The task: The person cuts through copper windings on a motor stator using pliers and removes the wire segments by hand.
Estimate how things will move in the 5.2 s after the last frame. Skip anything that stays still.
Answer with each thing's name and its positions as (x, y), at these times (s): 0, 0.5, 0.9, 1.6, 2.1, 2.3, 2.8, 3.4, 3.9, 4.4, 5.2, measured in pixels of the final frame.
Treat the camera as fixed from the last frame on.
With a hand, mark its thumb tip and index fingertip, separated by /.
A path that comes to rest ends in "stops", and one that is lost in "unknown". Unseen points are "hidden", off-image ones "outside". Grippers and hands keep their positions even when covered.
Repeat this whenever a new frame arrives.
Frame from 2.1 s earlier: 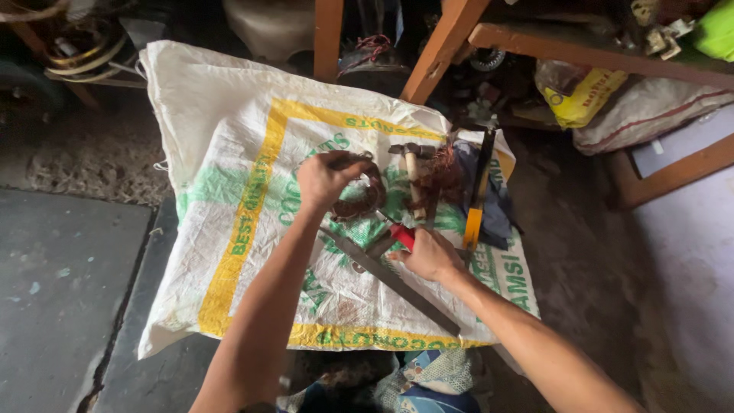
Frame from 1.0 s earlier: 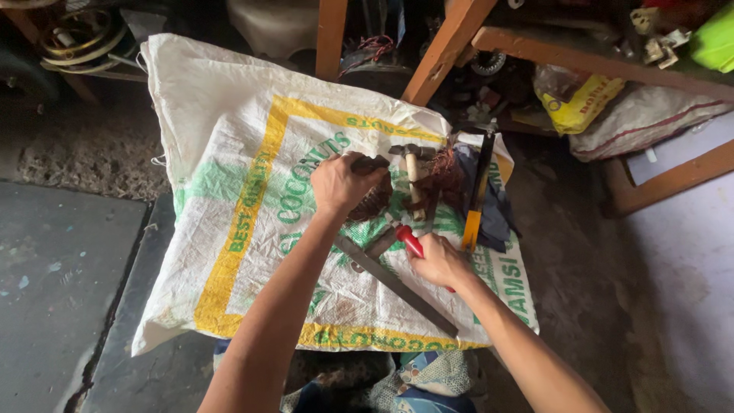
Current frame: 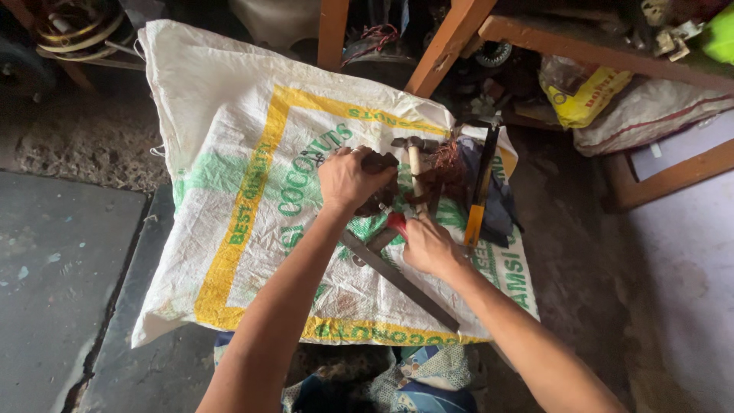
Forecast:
red-handled pliers: (400, 226) (412, 232) (411, 230) (406, 236) (404, 234) (416, 243) (419, 231) (421, 237) (412, 235) (404, 225) (398, 238)
right hand: (419, 243)/(414, 242) (413, 251)/(416, 247) (414, 242)/(418, 221) (390, 256)/(403, 255) (388, 253)/(405, 252) (399, 249)/(399, 247) (417, 242)/(412, 242) (436, 255)/(438, 234) (430, 251)/(430, 228) (407, 239)/(404, 223) (397, 251)/(386, 242)

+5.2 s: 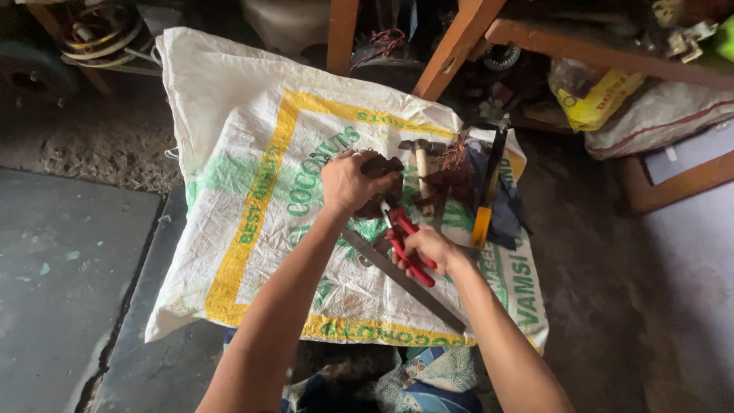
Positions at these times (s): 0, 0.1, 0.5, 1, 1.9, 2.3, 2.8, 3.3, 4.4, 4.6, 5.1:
red-handled pliers: (404, 239) (407, 235) (441, 248) (432, 239) (436, 221) (434, 228) (416, 235) (423, 239) (419, 230) stops
right hand: (403, 251)/(392, 243) (409, 255)/(408, 246) (439, 267)/(439, 264) (430, 255)/(429, 248) (429, 231)/(430, 235) (427, 239)/(436, 239) (414, 249)/(412, 244) (420, 254)/(411, 251) (426, 245)/(426, 241) (420, 250)/(418, 240) (404, 242)/(413, 242)

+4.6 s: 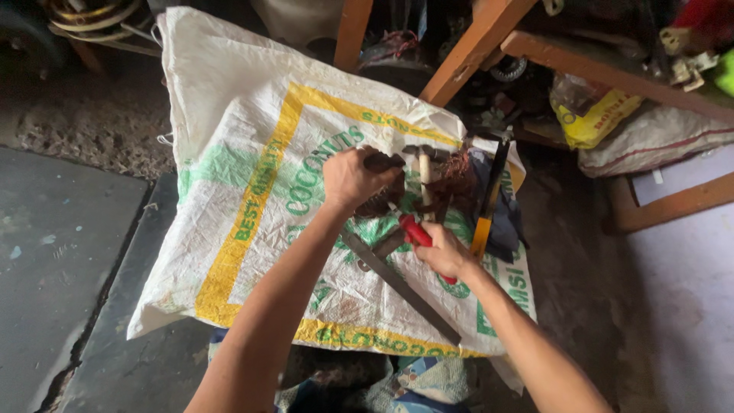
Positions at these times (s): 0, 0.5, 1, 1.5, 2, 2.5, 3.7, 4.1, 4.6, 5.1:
motor stator with copper windings: (382, 189) (380, 190) (380, 189) (384, 188) (386, 188) (387, 192) (409, 191) (405, 187) (395, 190) (393, 190)
red-handled pliers: (420, 236) (418, 236) (410, 233) (426, 242) (419, 246) (430, 256) (440, 255) (445, 263) (419, 261) (419, 255)
left hand: (397, 172)/(375, 158) (395, 172)/(374, 157) (395, 175)/(374, 158) (396, 178)/(376, 157) (402, 182)/(378, 160) (404, 188)/(371, 136) (395, 224)/(416, 170) (423, 198)/(396, 162) (395, 188)/(388, 159) (393, 185)/(389, 150)
right hand: (417, 253)/(416, 243) (401, 244)/(410, 245) (391, 255)/(421, 251) (411, 249)/(421, 243) (412, 264)/(417, 259) (421, 269)/(433, 271) (431, 268)/(437, 271) (440, 281)/(450, 261) (434, 282)/(436, 274) (433, 278)/(433, 264)

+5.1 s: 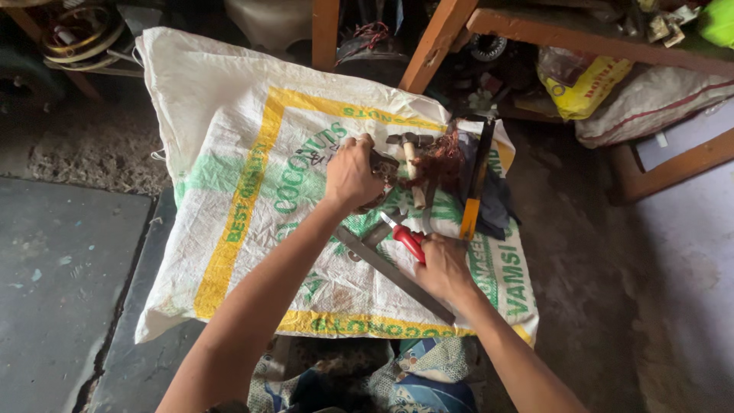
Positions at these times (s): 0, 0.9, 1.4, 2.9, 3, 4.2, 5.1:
motor stator with copper windings: (376, 181) (379, 179) (374, 180) (370, 178) (373, 179) (359, 180) (357, 179)
red-handled pliers: (409, 243) (396, 224) (434, 239) (443, 227) (438, 227) (403, 231) (417, 231)
left hand: (376, 176)/(368, 142) (400, 183)/(371, 146) (394, 180)/(363, 150) (396, 176)/(365, 147) (393, 177)/(363, 148) (361, 172)/(350, 151) (359, 174)/(350, 149)
right hand: (424, 265)/(423, 252) (413, 248)/(413, 248) (443, 261)/(438, 257) (454, 244)/(453, 244) (444, 240)/(445, 239) (420, 257)/(417, 247) (387, 254)/(399, 234)

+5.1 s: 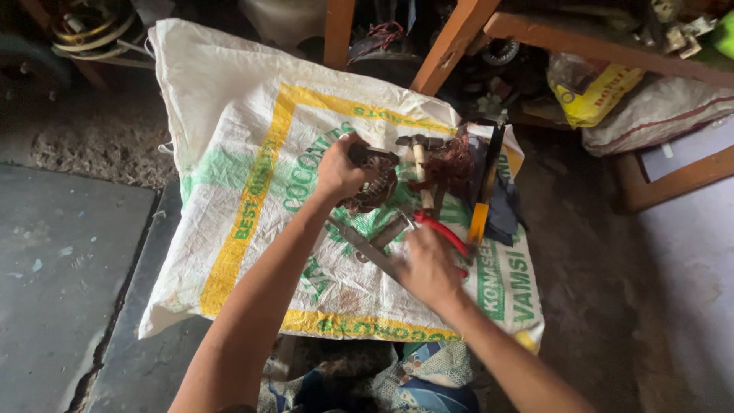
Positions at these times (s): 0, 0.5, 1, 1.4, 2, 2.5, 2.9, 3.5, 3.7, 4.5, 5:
long flat metal file: (378, 259) (403, 259) (454, 226) (460, 225) (458, 229) (459, 227) (436, 237) (451, 244) (466, 247) (479, 265) (494, 250)
left hand: (372, 174)/(363, 149) (350, 170)/(346, 152) (346, 171)/(344, 155) (348, 171)/(345, 156) (347, 170)/(347, 157) (356, 171)/(354, 159) (362, 177)/(359, 161) (373, 179)/(362, 158) (373, 179)/(361, 159) (365, 171)/(364, 154) (362, 172)/(359, 154)
right hand: (397, 255)/(409, 236) (424, 285)/(420, 275) (442, 252)/(453, 246) (446, 254)/(452, 241) (446, 251)/(453, 235) (446, 254)/(443, 240) (435, 265)/(436, 257) (445, 253)/(452, 251) (456, 241)/(457, 240) (454, 272)/(461, 259) (467, 254)/(471, 241)

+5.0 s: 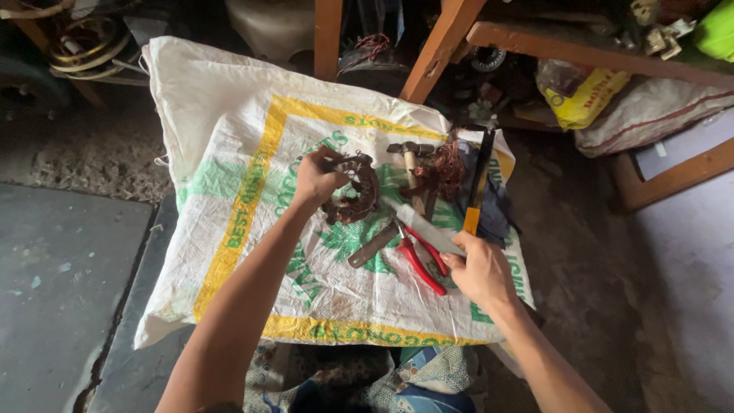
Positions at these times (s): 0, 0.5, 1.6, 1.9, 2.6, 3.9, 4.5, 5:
motor stator with copper windings: (350, 188) (350, 193) (348, 193) (349, 194) (353, 203) (359, 206) (356, 193) (352, 191)
red-handled pliers: (419, 251) (419, 251) (393, 252) (390, 252) (399, 263) (410, 229) (399, 252) (404, 258)
long flat metal file: (444, 243) (411, 226) (408, 232) stops
left hand: (344, 178)/(341, 161) (344, 186)/(345, 169) (341, 186)/(342, 168) (343, 186)/(343, 170) (342, 192)/(350, 175) (341, 199)/(351, 178) (343, 191)/(344, 169) (335, 189)/(341, 167)
right hand: (450, 253)/(453, 241) (414, 232)/(425, 215) (399, 274)/(396, 259) (395, 269)/(399, 263) (396, 280)/(394, 264) (428, 247)/(410, 238) (397, 274)/(393, 255) (395, 270)/(389, 257)

